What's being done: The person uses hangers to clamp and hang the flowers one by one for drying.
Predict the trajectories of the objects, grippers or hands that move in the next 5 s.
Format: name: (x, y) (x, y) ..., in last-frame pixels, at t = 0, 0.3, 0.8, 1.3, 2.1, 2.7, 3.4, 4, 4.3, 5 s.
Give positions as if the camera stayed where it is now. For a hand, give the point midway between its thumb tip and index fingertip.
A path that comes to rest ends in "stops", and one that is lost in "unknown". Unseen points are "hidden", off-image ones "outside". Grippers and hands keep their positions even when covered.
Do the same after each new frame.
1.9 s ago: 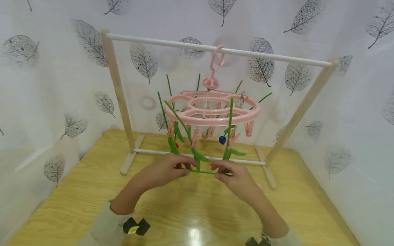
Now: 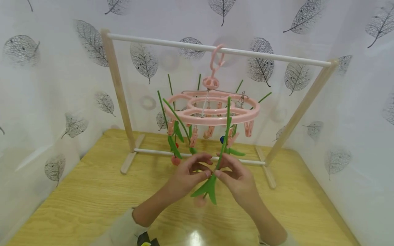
pale pink tulip with green stem: (217, 169) (217, 168) (214, 173) (221, 179) (221, 181) (220, 178) (220, 177) (212, 167) (210, 163) (205, 160)
left hand: (212, 165) (213, 166) (215, 170) (221, 180) (222, 182) (220, 179) (220, 179) (212, 167) (210, 165) (206, 161)
right hand: (215, 165) (216, 164) (215, 164) (231, 156) (230, 155) (263, 118) (252, 116) (238, 123) (226, 123) (203, 123)

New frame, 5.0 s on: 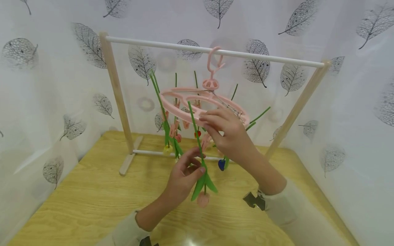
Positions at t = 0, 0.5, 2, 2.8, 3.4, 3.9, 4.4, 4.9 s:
pale pink tulip with green stem: (203, 159) (202, 158) (204, 158) (205, 147) (207, 147) (207, 148) stops
left hand: (203, 160) (203, 160) (205, 161) (206, 151) (208, 150) stops
right hand: (200, 123) (206, 124) (227, 136) (222, 139) (223, 139) (223, 141) stops

